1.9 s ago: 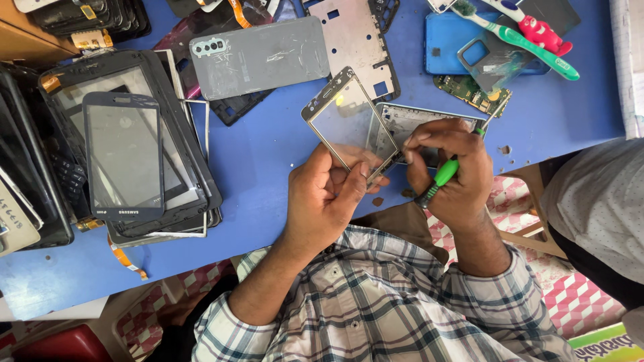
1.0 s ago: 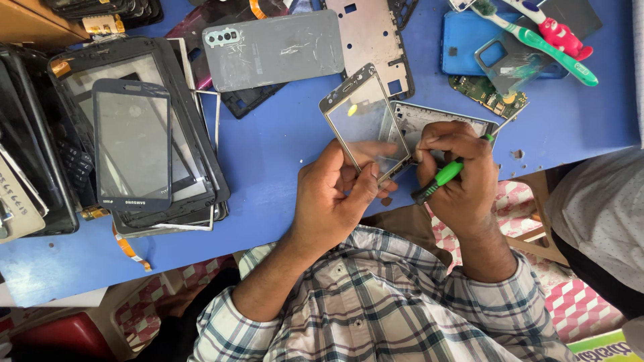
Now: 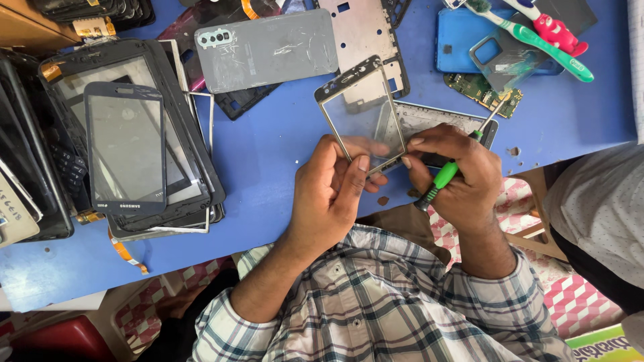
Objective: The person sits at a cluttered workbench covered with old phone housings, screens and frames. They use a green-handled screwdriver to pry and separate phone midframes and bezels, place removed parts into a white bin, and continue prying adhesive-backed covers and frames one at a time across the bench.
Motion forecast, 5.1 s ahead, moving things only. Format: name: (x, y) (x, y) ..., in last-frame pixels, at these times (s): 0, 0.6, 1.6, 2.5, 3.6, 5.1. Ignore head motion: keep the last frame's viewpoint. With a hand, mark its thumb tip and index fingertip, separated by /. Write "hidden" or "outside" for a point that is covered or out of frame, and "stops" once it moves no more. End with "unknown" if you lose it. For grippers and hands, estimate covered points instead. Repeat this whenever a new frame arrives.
green-handled screwdriver: (448, 173) (447, 174) (453, 174) (456, 174) (467, 158) (448, 168)
clear touchscreen glass with thin black border: (360, 117) (371, 117) (370, 115) (375, 120) (411, 119) (395, 125)
left hand: (365, 158)/(365, 156) (369, 158)/(374, 154) (358, 154)/(363, 117) (357, 154)/(377, 132) (383, 155)/(390, 133) (170, 188)/(90, 167)
right hand: (402, 156)/(425, 143) (411, 150)/(429, 144) (413, 153)/(433, 139) (411, 155)/(437, 139) (432, 146)/(453, 131) (419, 138)/(437, 138)

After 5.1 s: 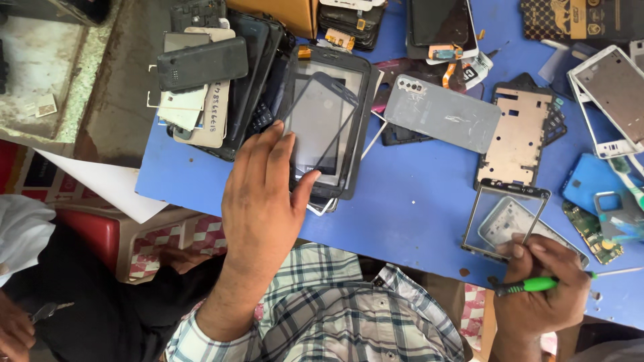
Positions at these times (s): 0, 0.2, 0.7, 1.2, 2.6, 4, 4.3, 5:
green-handled screwdriver: (540, 285) (543, 282) (548, 282) (527, 302) (512, 301) (495, 268) (507, 284) (572, 301)
clear touchscreen glass with thin black border: (505, 223) (507, 219) (512, 217) (483, 234) (483, 226) (317, 129) stops
dark blue Samsung front glass: (320, 126) (318, 124) (317, 130) (425, 199) (483, 222) (316, 126) stops
phone midframe with pale blue rim: (533, 236) (533, 236) (533, 236) (533, 236) (533, 236) (533, 236) (533, 236) (535, 250)
left hand: (317, 175)/(288, 133) (317, 180)/(286, 131) (311, 178)/(278, 129) (376, 226)/(408, 213) (458, 292)/(461, 216) (335, 167)/(301, 122) (326, 171)/(305, 140) (468, 282)/(477, 254)
right hand: (524, 246)/(541, 254) (526, 249)/(541, 257) (531, 247)/(548, 256) (502, 267)/(524, 268) (497, 288)/(491, 271) (474, 234)/(474, 230) (481, 254)/(481, 245) (524, 265)/(564, 256)

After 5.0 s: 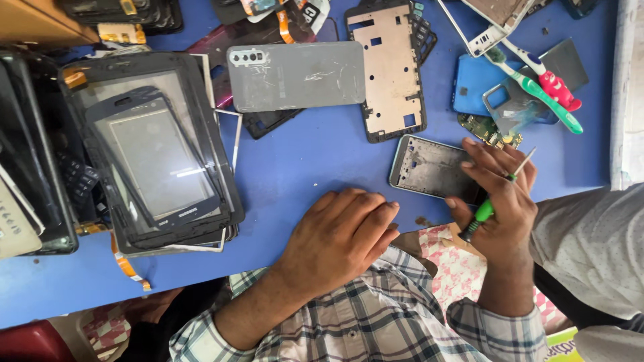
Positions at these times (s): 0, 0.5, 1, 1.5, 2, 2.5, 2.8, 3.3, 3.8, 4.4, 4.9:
green-handled screwdriver: (486, 209) (487, 225) (489, 225) (490, 220) (488, 208) (527, 214) (493, 223) (475, 208) (483, 193) (516, 145) (505, 213)
scratched grey phone back cover: (296, 76) (296, 76) (296, 76) (296, 76) (314, 98) (392, 166) (388, 175) (390, 174) (379, 162) (377, 175) (379, 168)
phone midframe with pale blue rim: (445, 171) (444, 171) (442, 171) (442, 169) (446, 164) (447, 166) (450, 166) (449, 161) (450, 172) (485, 112) (484, 110)
left hand: (394, 235)/(391, 208) (402, 254)/(407, 250) (480, 302)/(507, 289) (321, 121)/(287, 73) (333, 137)/(309, 91) (397, 200)/(387, 146) (398, 207)/(388, 161) (388, 202)/(377, 163) (387, 188)/(356, 155) (387, 204)/(372, 164) (390, 200)/(375, 171)
right hand: (439, 192)/(468, 169) (474, 195)/(477, 185) (478, 188)/(482, 180) (482, 185)/(485, 179) (477, 173)/(481, 170) (529, 222)/(514, 174) (472, 211)/(479, 184) (439, 197)/(451, 171) (431, 202)/(464, 155) (459, 145)/(509, 110) (525, 213)/(480, 180)

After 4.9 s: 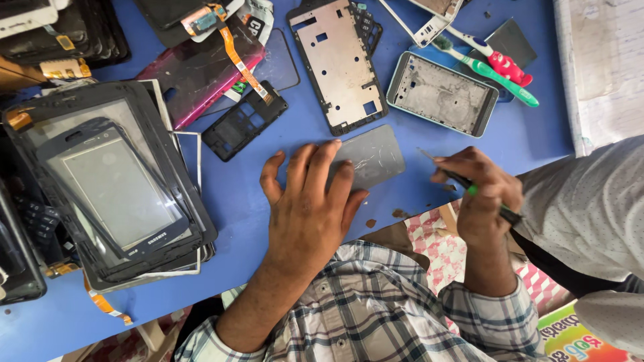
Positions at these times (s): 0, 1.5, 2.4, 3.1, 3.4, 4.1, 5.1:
left hand: (365, 195)/(345, 168) (364, 192)/(359, 168) stops
right hand: (490, 186)/(447, 162) (430, 173)/(423, 180) (428, 174)/(426, 187) (441, 168)/(433, 187) (441, 164)/(430, 180) stops

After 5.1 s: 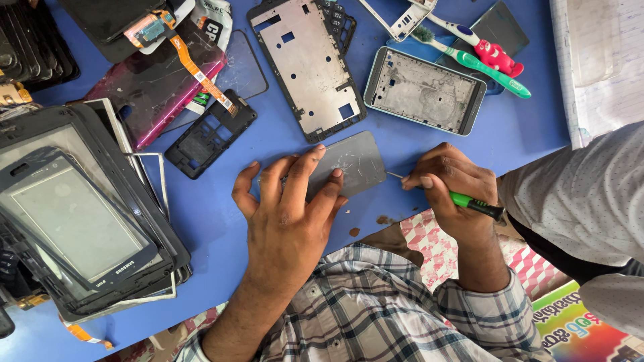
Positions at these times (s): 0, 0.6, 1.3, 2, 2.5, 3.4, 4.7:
green-handled screwdriver: (460, 199) (463, 196) (451, 199) (446, 203) (444, 197) (447, 195) (454, 192)
scratched grey phone back cover: (324, 173) (323, 172) (323, 171) (321, 166) (320, 164) (323, 158) (324, 157)
right hand: (421, 171)/(415, 183) (423, 171)/(416, 183) (409, 176)/(407, 183) (406, 183)/(405, 186) (404, 179)/(404, 181) (403, 177)/(402, 182) (413, 173)/(407, 182)

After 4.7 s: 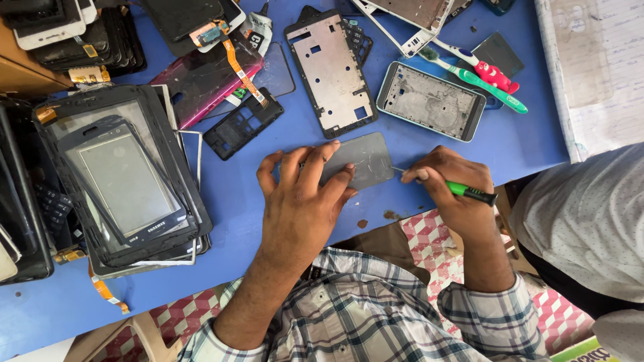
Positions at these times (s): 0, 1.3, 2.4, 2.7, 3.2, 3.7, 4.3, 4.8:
green-handled screwdriver: (456, 188) (454, 193) (435, 196) (445, 184) (464, 156) (461, 157) (454, 174) (459, 177)
left hand: (355, 196)/(348, 172) (355, 194)/(348, 172) (352, 199)/(344, 164) (355, 191)/(342, 154) (375, 313)/(380, 306) (356, 309)/(358, 305) (333, 315)/(333, 317) (352, 291)/(355, 287)
right hand: (418, 169)/(413, 179) (417, 172)/(410, 180) (399, 188)/(403, 176) (410, 171)/(417, 159) (432, 144)/(430, 142) (422, 143)/(423, 143) (422, 157)/(420, 150) (429, 161)/(422, 156)

